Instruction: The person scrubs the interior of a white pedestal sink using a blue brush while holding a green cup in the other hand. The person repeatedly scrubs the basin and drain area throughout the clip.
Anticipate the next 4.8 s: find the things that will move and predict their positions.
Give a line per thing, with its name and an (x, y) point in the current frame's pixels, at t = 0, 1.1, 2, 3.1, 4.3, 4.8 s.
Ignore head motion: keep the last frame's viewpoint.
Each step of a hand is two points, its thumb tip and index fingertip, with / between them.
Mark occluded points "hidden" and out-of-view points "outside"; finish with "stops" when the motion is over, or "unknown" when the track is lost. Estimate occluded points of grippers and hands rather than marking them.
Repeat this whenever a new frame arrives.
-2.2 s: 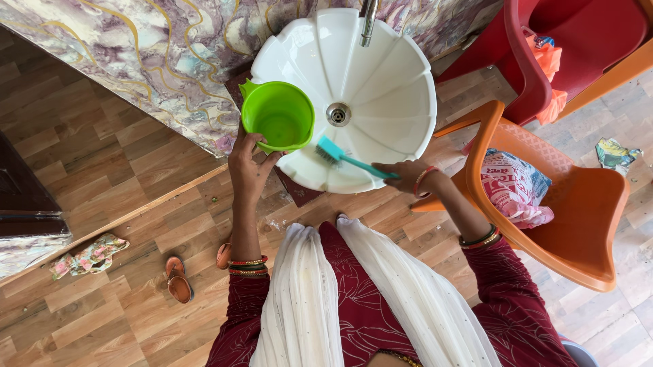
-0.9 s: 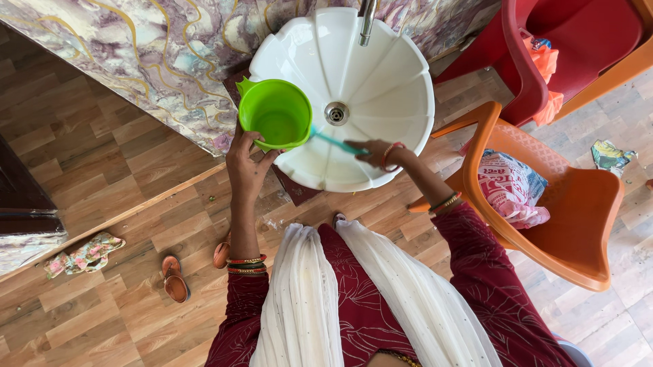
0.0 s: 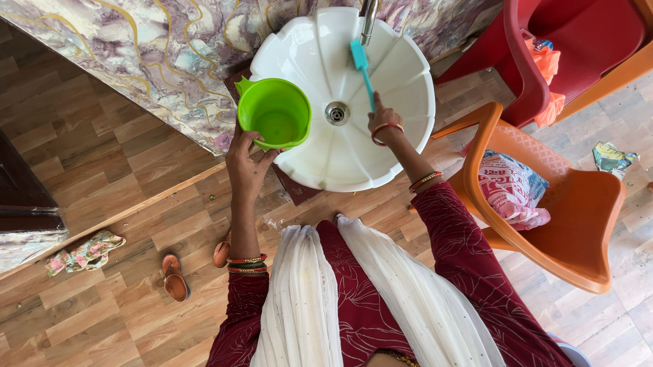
teal blue scrub brush: (365, 75) (325, 113) (375, 91) (385, 114) (394, 122) (367, 150)
right hand: (371, 115)/(379, 91) (351, 137)/(346, 119) (382, 125)/(387, 104) (402, 141)/(401, 121) (414, 151)/(413, 130) (399, 169)/(389, 153)

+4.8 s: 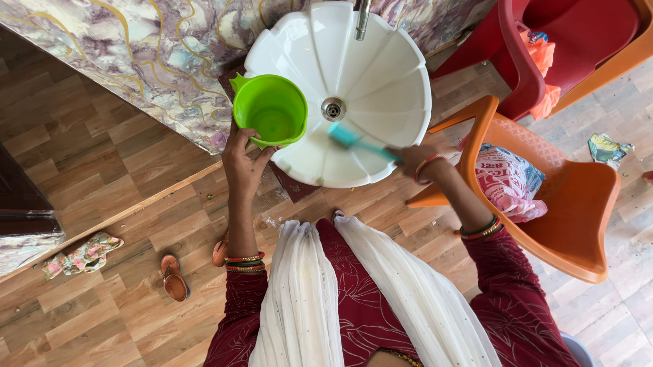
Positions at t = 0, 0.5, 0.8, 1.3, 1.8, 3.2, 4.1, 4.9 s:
teal blue scrub brush: (364, 146) (336, 156) (381, 97) (349, 111) (320, 122) (322, 122) (373, 85) (342, 129)
right hand: (397, 165)/(387, 149) (368, 174)/(358, 156) (398, 129)/(399, 108) (368, 137)/(365, 116) (345, 144)/(339, 123) (341, 141)/(335, 119) (385, 124)/(390, 101) (361, 155)/(358, 134)

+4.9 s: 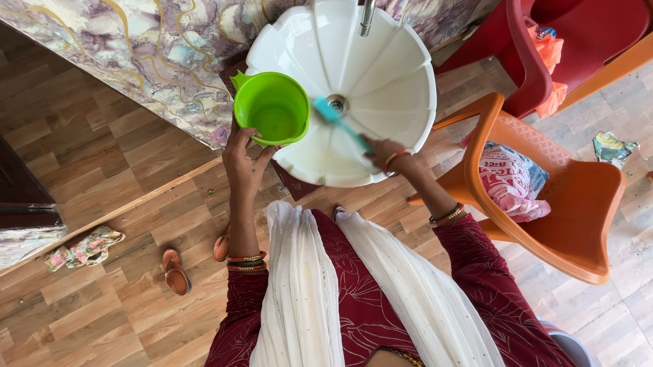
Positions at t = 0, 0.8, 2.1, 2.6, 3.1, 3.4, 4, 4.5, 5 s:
teal blue scrub brush: (345, 126) (341, 155) (353, 156) (333, 145) (369, 83) (320, 134) (316, 123) (368, 74) (347, 82)
right hand: (364, 154)/(360, 132) (372, 173)/(363, 155) (386, 176)/(377, 157) (359, 166)/(351, 146) (377, 120)/(383, 98) (348, 151)/(339, 131) (338, 146)/(333, 124) (368, 115)/(377, 93) (359, 118)/(363, 95)

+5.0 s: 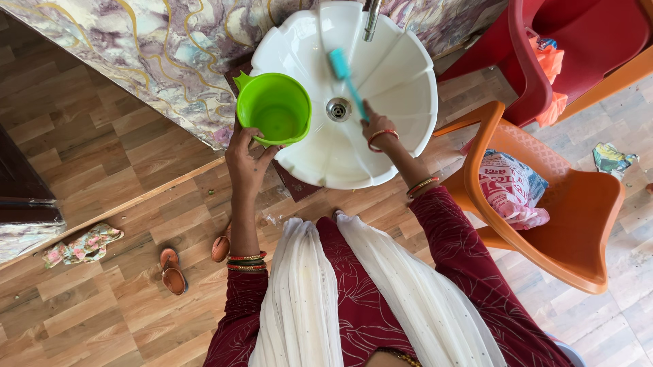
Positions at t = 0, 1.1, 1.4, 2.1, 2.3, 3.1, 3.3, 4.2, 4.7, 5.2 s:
teal blue scrub brush: (350, 86) (336, 120) (361, 106) (360, 126) (341, 153) (392, 123) (388, 123) (336, 129) (321, 124) (337, 103)
right hand: (362, 122)/(366, 99) (359, 146)/(355, 125) (376, 138)/(377, 115) (379, 156)/(376, 135) (369, 174)/(360, 155) (413, 154)/(412, 134) (409, 157)/(407, 134) (362, 150)/(356, 132) (351, 147)/(343, 126) (355, 131)/(355, 108)

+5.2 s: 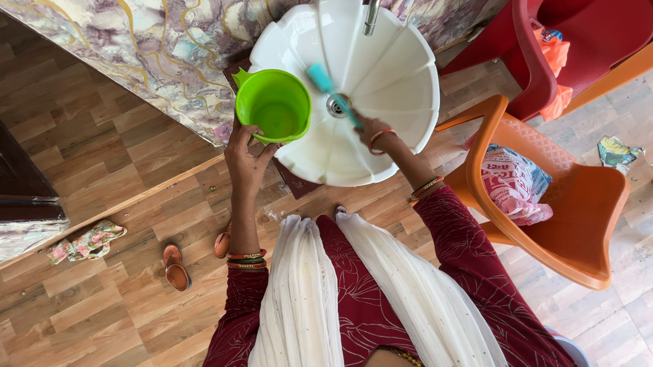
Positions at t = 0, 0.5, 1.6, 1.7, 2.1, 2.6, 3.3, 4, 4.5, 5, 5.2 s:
teal blue scrub brush: (337, 99) (360, 79) (365, 95) (379, 83) (338, 137) (334, 146) (348, 151) (387, 119) (340, 135) (321, 122) (342, 94)
right hand: (356, 127)/(355, 104) (368, 116)/(374, 94) (380, 128)/(382, 105) (387, 123)/(393, 101) (365, 158)/(356, 139) (368, 164)/(359, 146) (380, 172)/(372, 153) (408, 147)/(405, 125) (365, 154)/(357, 135) (350, 147)/(345, 125) (362, 125)/(361, 102)

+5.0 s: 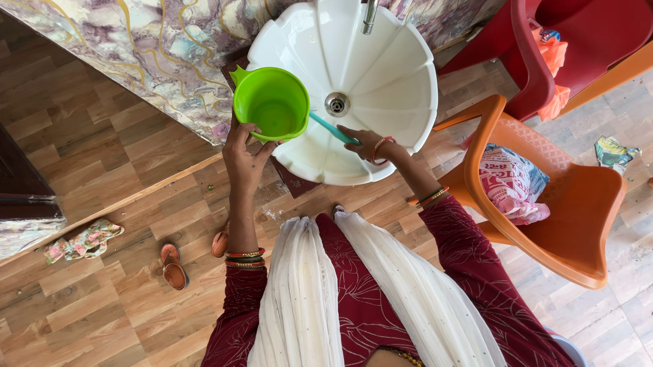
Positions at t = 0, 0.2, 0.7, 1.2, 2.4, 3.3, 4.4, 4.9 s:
teal blue scrub brush: (319, 120) (341, 93) (324, 100) (316, 103) (329, 126) (391, 104) (390, 128) (332, 149)
right hand: (349, 145)/(343, 123) (360, 124)/(359, 101) (351, 129)/(347, 108) (343, 130)/(338, 108) (353, 152)/(348, 130) (403, 138)/(403, 116) (415, 154)/(410, 136) (361, 170)/(351, 152)

